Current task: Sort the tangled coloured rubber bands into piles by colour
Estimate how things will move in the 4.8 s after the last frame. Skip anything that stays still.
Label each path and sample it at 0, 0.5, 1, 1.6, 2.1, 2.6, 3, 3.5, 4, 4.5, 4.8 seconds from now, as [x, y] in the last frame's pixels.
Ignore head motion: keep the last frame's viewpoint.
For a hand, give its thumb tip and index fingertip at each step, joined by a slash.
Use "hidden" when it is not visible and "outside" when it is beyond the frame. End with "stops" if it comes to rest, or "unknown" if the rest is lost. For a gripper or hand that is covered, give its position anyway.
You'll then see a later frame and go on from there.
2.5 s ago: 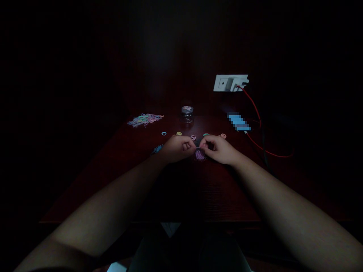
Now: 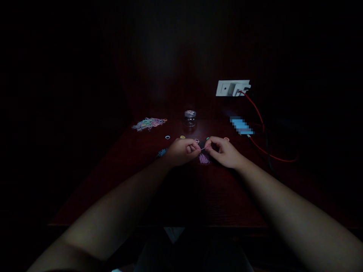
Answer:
left hand: [199, 152]/[199, 152] [200, 154]/[200, 156] [198, 154]/[198, 154] [196, 149]/[199, 152] [194, 147]/[197, 150] [179, 139]/[182, 140] [154, 135]/[152, 131] [155, 135]/[153, 131] [198, 137]/[198, 135] [199, 140]/[198, 137] [201, 142]/[201, 139]
right hand: [206, 149]/[207, 151] [206, 150]/[206, 151] [206, 150]/[206, 152] [208, 152]/[206, 154] [207, 153]/[204, 155] [207, 151]/[203, 151] [206, 151]/[203, 151] [210, 143]/[206, 144] [206, 145]/[205, 135] [206, 144]/[205, 139] [206, 144]/[205, 140]

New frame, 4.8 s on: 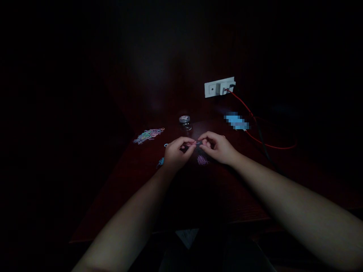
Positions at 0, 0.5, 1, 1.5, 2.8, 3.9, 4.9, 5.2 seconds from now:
pale green rubber band: [197, 143] [198, 145] [199, 146] [199, 146] [200, 147] [199, 148] [205, 141] [205, 142]
left hand: [195, 145]/[194, 143] [197, 148]/[197, 144] [197, 149]/[197, 147] [197, 148]/[196, 147] [198, 148]/[197, 148] [196, 150]/[196, 150] [199, 154]/[198, 154] [199, 154]/[199, 154]
right hand: [200, 146]/[198, 143] [200, 146]/[200, 147] [202, 147]/[202, 148] [202, 146]/[202, 148] [201, 146]/[202, 149] [203, 148]/[203, 150] [207, 141]/[206, 142] [208, 141]/[207, 142]

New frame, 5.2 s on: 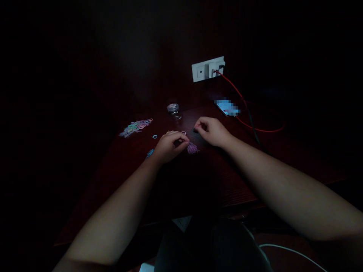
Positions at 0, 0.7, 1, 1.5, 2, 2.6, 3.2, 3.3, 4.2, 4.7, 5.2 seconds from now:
left hand: [188, 143]/[188, 142] [188, 146]/[189, 147] [188, 146]/[191, 144] [185, 150]/[188, 148] [187, 151]/[188, 150] [177, 136]/[175, 138] [147, 134]/[137, 134] [145, 134]/[134, 134] [130, 136]/[130, 136] [131, 135]/[127, 134] [130, 133]/[128, 132]
right hand: [198, 128]/[196, 130] [202, 123]/[201, 121] [199, 129]/[198, 128] [195, 145]/[193, 146] [194, 144]/[192, 144] [193, 143]/[194, 143] [192, 139]/[197, 142] stops

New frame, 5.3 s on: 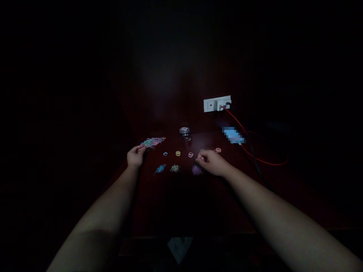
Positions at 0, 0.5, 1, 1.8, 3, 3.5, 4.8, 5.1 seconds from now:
purple rubber band: hidden hidden hidden [146, 148] [192, 160] [193, 162] [192, 161] [192, 160]
left hand: [146, 148]/[144, 146] [144, 148]/[142, 145] [143, 147]/[142, 145] [146, 147]/[144, 145] [191, 162]/[187, 161] [190, 164]/[188, 162] [189, 161]/[190, 160] [190, 161]/[192, 160]
right hand: [197, 161]/[200, 164] [197, 160]/[200, 164] [197, 161]/[201, 164] [198, 161]/[202, 165] [193, 162]/[192, 160] stops

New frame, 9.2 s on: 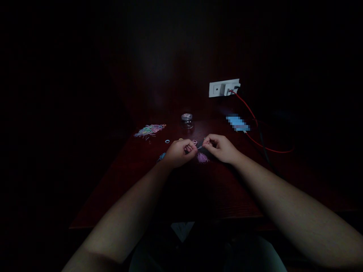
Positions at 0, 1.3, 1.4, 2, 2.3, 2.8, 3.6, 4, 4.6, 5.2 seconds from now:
pinkish-purple rubber band: hidden hidden hidden hidden hidden hidden hidden [174, 141] [201, 145] [200, 146]
left hand: [196, 151]/[195, 151] [197, 152]/[196, 152] [197, 152]/[196, 152] [197, 152]/[197, 152] [197, 152]/[196, 152] [157, 134]/[158, 133] [155, 143]/[153, 142] [172, 142]/[172, 141] [200, 147]/[201, 146] [198, 146]/[199, 146]
right hand: [203, 146]/[203, 147] [205, 148]/[203, 150] [204, 150]/[203, 151] [204, 152]/[201, 154] [205, 149]/[198, 150] [207, 145]/[202, 148] [206, 143]/[202, 146] [203, 146]/[200, 147] stops

